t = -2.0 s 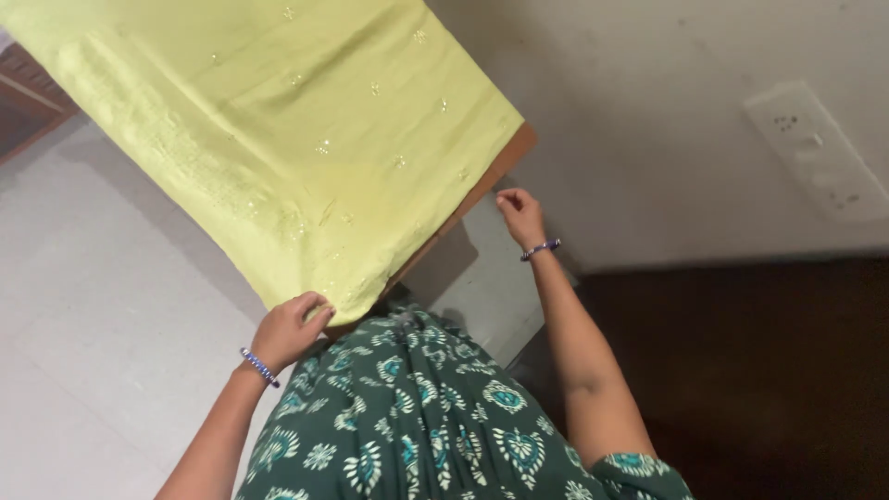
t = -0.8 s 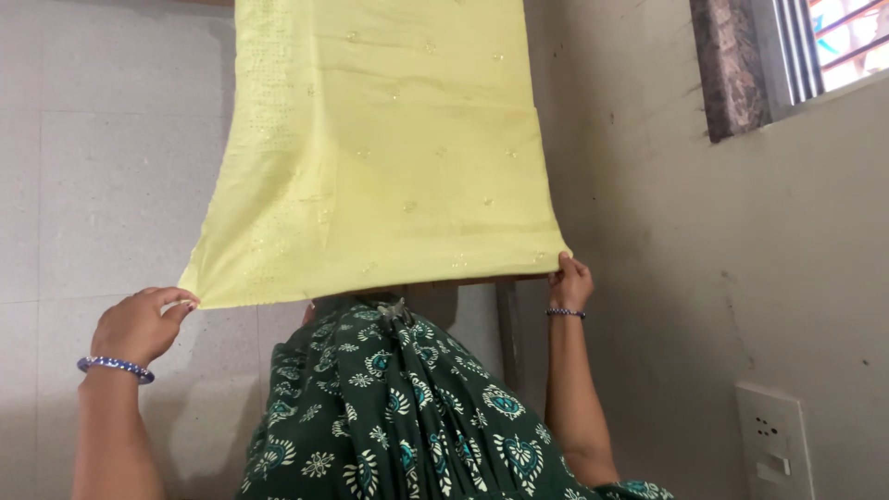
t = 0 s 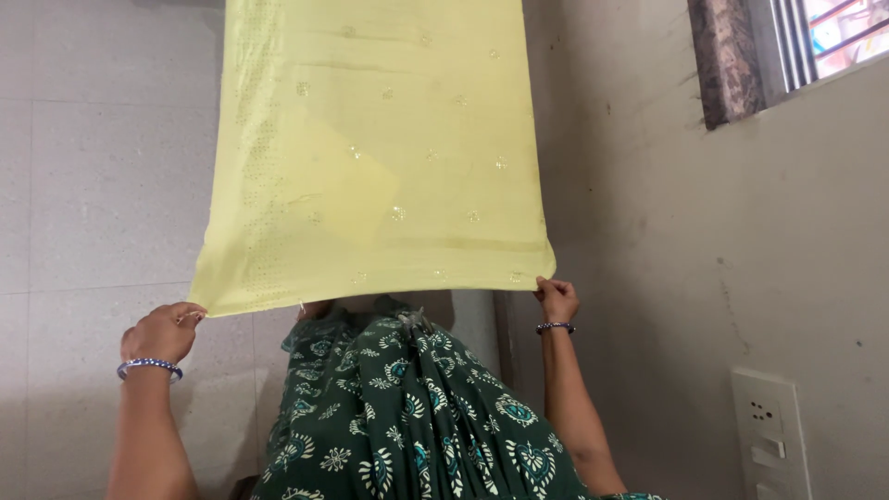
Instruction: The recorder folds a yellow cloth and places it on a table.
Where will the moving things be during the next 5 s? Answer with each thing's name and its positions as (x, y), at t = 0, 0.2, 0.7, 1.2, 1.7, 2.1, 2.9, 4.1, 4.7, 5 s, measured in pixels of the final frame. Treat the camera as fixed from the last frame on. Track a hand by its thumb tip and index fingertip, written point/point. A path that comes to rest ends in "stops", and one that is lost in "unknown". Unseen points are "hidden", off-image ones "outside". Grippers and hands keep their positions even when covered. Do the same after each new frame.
yellow embroidered cloth: (378, 139) (382, 139) (391, 113) stops
left hand: (198, 315)/(201, 315) (212, 316)/(212, 309) (359, 239)/(345, 206) (320, 251)/(285, 216) (387, 199)/(376, 167) (289, 190)/(244, 165) (329, 159)/(299, 126) (145, 246)/(97, 218) (51, 162)/(30, 138) (70, 32)/(63, 10)
right hand: (541, 275)/(550, 281) (536, 275)/(543, 278) (426, 231)/(431, 207) (485, 247)/(516, 220) (396, 200)/(392, 166) (505, 210)/(541, 195) (470, 173)/(499, 148) (303, 204)/(319, 176) (287, 215)/(312, 190) (278, 109)/(313, 93)

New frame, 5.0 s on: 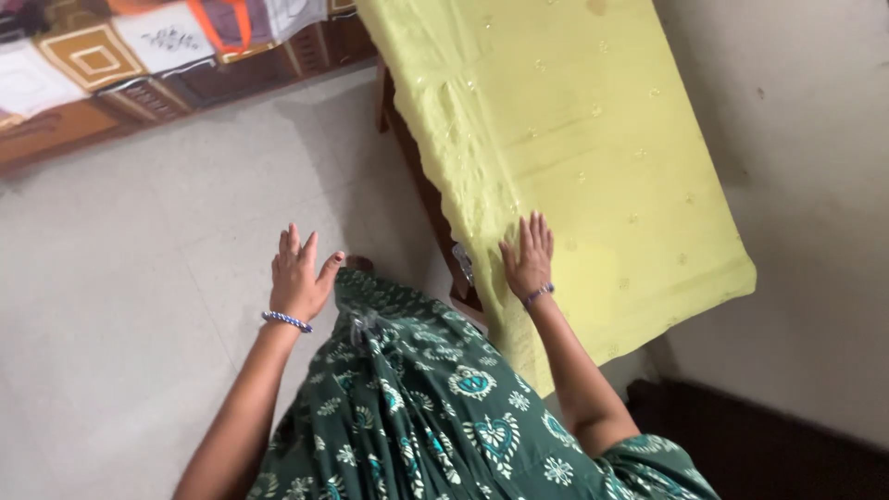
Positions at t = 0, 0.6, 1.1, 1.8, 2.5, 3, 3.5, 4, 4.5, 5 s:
yellow embroidered cloth: (563, 153) (563, 153) (544, 149) (530, 118) (513, 138) (519, 136) (531, 152) (539, 159) (538, 160) (529, 129)
left hand: (340, 257)/(312, 232) (346, 63)/(337, 46) outside outside (418, 40)/(433, 39) (415, 44)/(430, 43) (409, 14)/(433, 5) outside/(352, 1) outside (434, 73)/(468, 55)
right hand: (502, 241)/(525, 214) (445, 200)/(475, 174) (449, 146)/(483, 142) (452, 249)/(445, 261) (444, 241)/(452, 245) (422, 178)/(429, 183) (405, 163)/(405, 162) (398, 141)/(396, 141) (403, 151)/(402, 150) (472, 249)/(465, 249)

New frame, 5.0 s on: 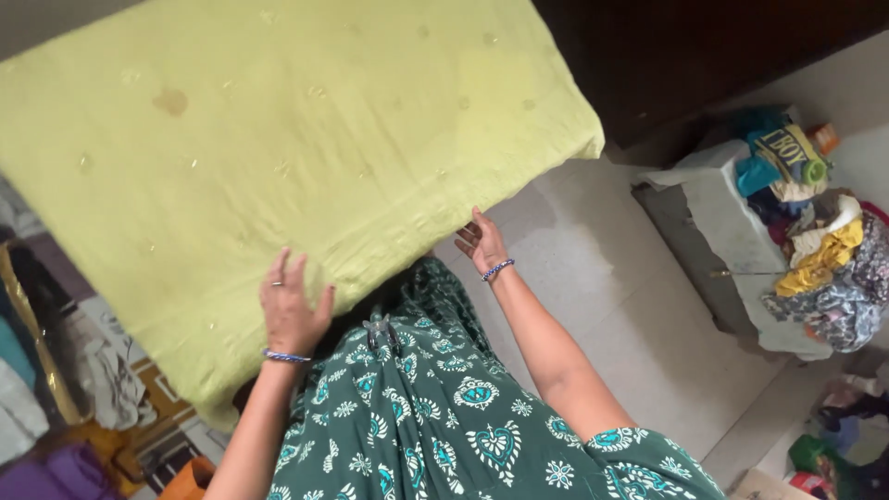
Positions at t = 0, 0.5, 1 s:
yellow embroidered cloth: (285, 153) (310, 144) (323, 139)
left hand: (329, 287)/(301, 256) (404, 220)/(385, 182) (473, 159)/(468, 130)
right hand: (475, 208)/(468, 212) (556, 157)/(521, 164) (603, 143)/(598, 140)

